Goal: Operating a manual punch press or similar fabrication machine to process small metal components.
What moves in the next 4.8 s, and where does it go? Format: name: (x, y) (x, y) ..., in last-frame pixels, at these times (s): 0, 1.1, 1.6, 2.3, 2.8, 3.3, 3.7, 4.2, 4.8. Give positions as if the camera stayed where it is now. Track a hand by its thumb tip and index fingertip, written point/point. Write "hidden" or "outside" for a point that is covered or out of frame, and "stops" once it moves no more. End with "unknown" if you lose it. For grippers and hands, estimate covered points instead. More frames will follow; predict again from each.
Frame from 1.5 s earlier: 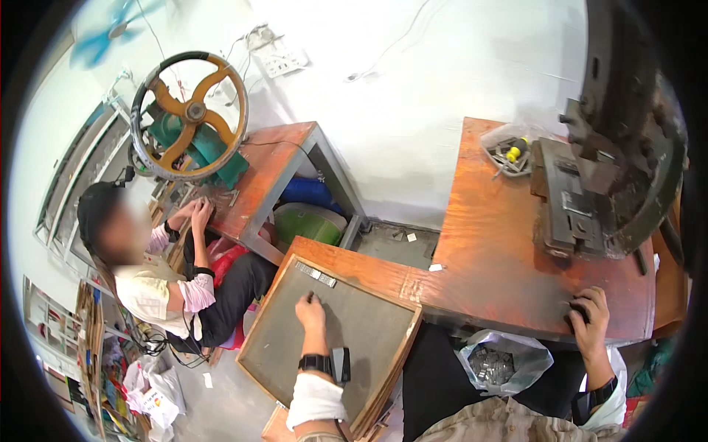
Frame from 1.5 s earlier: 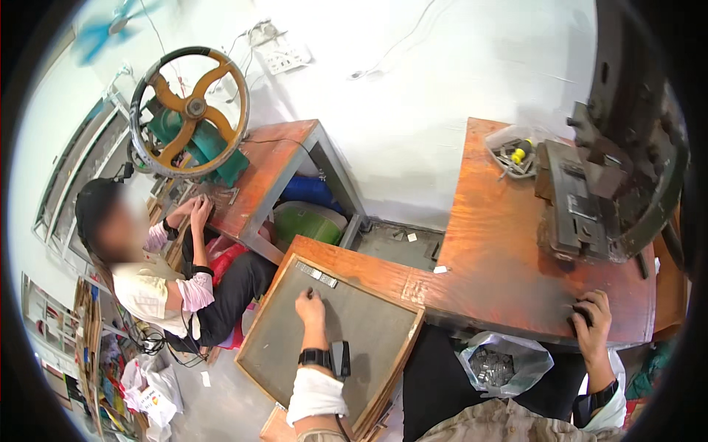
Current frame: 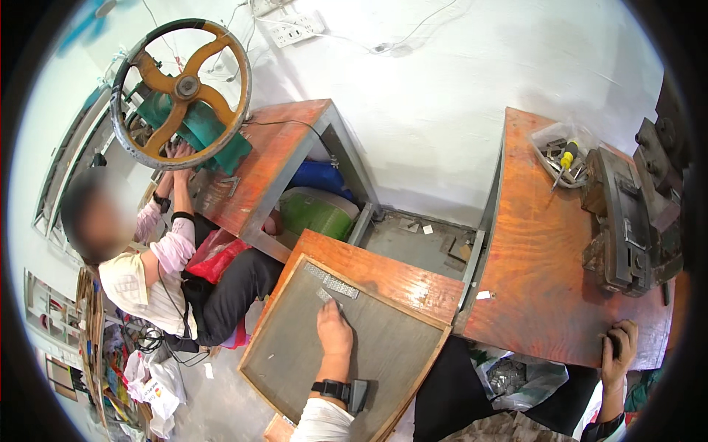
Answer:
bundle of small metal strips: (341, 287) (351, 306) (354, 317) (349, 332) (344, 337) (398, 316) (549, 309) (544, 314) (534, 321)
left hand: (337, 315)/(332, 301) (347, 312)/(350, 302) (348, 320)/(352, 305) (345, 341)/(344, 331) (343, 341)/(338, 332) (402, 328)/(400, 310) (537, 325)/(547, 285) (526, 324)/(536, 275) (325, 291)/(315, 281)
right hand: (609, 342)/(614, 338) (609, 340)/(614, 336) (610, 336)/(615, 332) (612, 334)/(616, 331) (613, 334)/(616, 330) (606, 335)/(611, 330) (552, 337)/(569, 300) (548, 327)/(556, 272) (540, 324)/(541, 306)

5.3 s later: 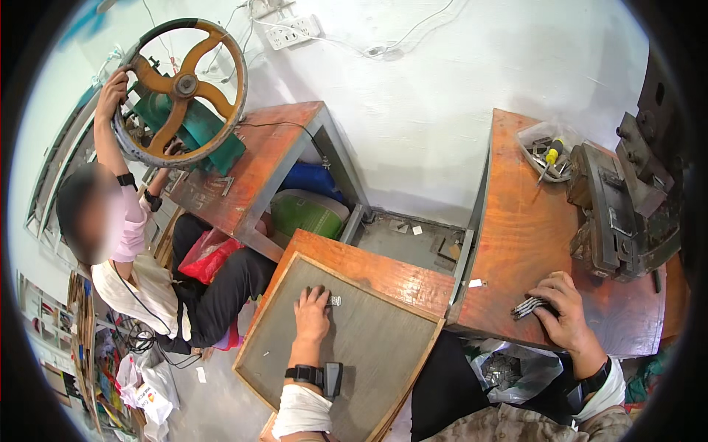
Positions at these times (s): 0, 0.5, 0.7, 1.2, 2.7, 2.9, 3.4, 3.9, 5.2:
bundle of small metal strips: (527, 307) (522, 304) (515, 304) (533, 295) (532, 291) (531, 291) (529, 288) (537, 285) (591, 212)
smaller bunch of metal strips: (333, 301) (319, 309) (336, 288) (527, 302) hidden hidden hidden hidden hidden
small dark block: hidden hidden hidden hidden hidden hidden (546, 303) (572, 314) (590, 311)
left hand: (326, 310)/(326, 292) (319, 314)/(311, 309) (339, 292)/(336, 289) (524, 292)/(522, 276) (517, 303)/(514, 287) (524, 313)/(523, 301) (533, 306)/(524, 286) (541, 289)/(532, 282) (596, 212)/(586, 202)
right hand: (535, 313)/(535, 295) (526, 315)/(529, 289) (522, 316)/(524, 289) (534, 308)/(545, 267) (536, 308)/(543, 281) (535, 312)/(544, 284) (542, 315)/(542, 290) (567, 319)/(567, 305) (585, 317)/(590, 301)

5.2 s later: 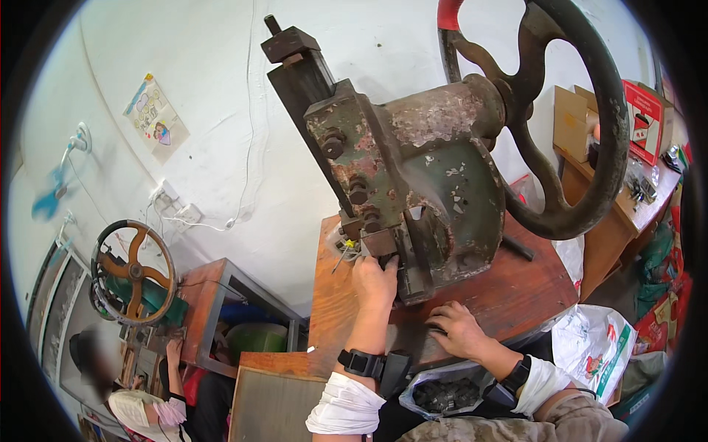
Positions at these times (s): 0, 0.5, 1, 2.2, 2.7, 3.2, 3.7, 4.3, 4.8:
wood-framed grey tray: (279, 407) (279, 407) (279, 407) (279, 407) (279, 407) (279, 407) (279, 407) (294, 422) (298, 422)
small dark block: (436, 328) (435, 327) (433, 326) hidden (623, 209) (556, 291) (507, 330) (511, 308) hidden
left hand: (391, 261)/(379, 260) (381, 262)/(382, 253) (381, 265)/(382, 246) (386, 268)/(389, 252) (388, 267)/(387, 255) (390, 262)/(388, 246) (317, 363)/(305, 350) outside outside
right hand: (434, 334)/(429, 322) (433, 335)/(429, 323) (433, 333)/(427, 321) (394, 270)/(405, 239) (590, 182)/(593, 162) unknown

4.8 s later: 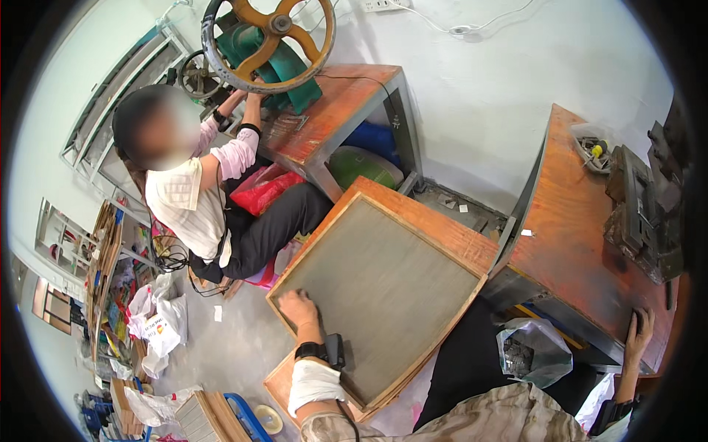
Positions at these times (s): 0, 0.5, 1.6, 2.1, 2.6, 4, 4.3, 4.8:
wood-framed grey tray: (374, 293) (378, 298) hidden hidden (369, 295) (298, 397) (322, 400) (322, 400)
clear plastic bag of metal scraps: (532, 351) (532, 351) (565, 363) (532, 357) stops
left hand: (301, 293)/(297, 292) (292, 307)/(288, 303) (576, 396)/(584, 394) (483, 316)/(479, 310) (314, 334)/(309, 341) (310, 419)/(312, 422) (286, 386)/(268, 385) (311, 286)/(297, 275)
right hand: (638, 318)/(638, 312) (640, 324)/(641, 317) (583, 386)/(579, 380) outside (548, 433)/(547, 431) (599, 395)/(602, 390) (603, 390)/(606, 384) (610, 370)/(612, 363)

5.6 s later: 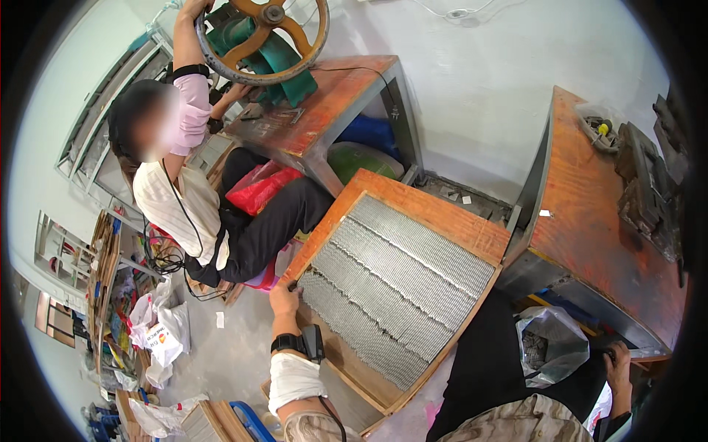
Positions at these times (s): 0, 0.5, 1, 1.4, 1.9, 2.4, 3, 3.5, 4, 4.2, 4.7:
stack of curved metal strips: (301, 282) (297, 285) (296, 289) (294, 295) (295, 293) (478, 237) (587, 265) (587, 265) (597, 167) hidden hidden
left hand: (299, 290)/(293, 280) (298, 292)/(292, 281) (293, 298)/(289, 288) (295, 304)/(289, 292) (296, 305)/(285, 291) (502, 259)/(504, 226) (602, 274)/(612, 249) (604, 271)/(613, 252) (629, 176)/(617, 161) (636, 171)/(627, 160) (637, 172)/(632, 165)
right hand: (606, 359)/(608, 350) (596, 364)/(600, 353) (588, 364)/(590, 353) (584, 364)/(587, 353) (584, 370)/(587, 359) (610, 354)/(617, 338) (609, 280)/(619, 245) (619, 281)/(631, 250) (622, 289)/(628, 273) stops

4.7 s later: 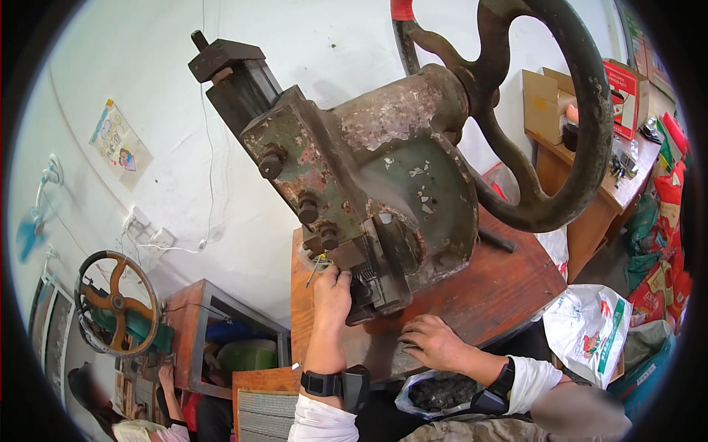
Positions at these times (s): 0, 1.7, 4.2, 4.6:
stack of curved metal strips: hidden hidden (335, 325) (375, 343)
small dark block: (410, 344) hidden hidden (476, 325)
left hand: (347, 272)/(347, 264) (352, 275)/(351, 255) (337, 337)/(323, 329) (373, 358)/(357, 337)

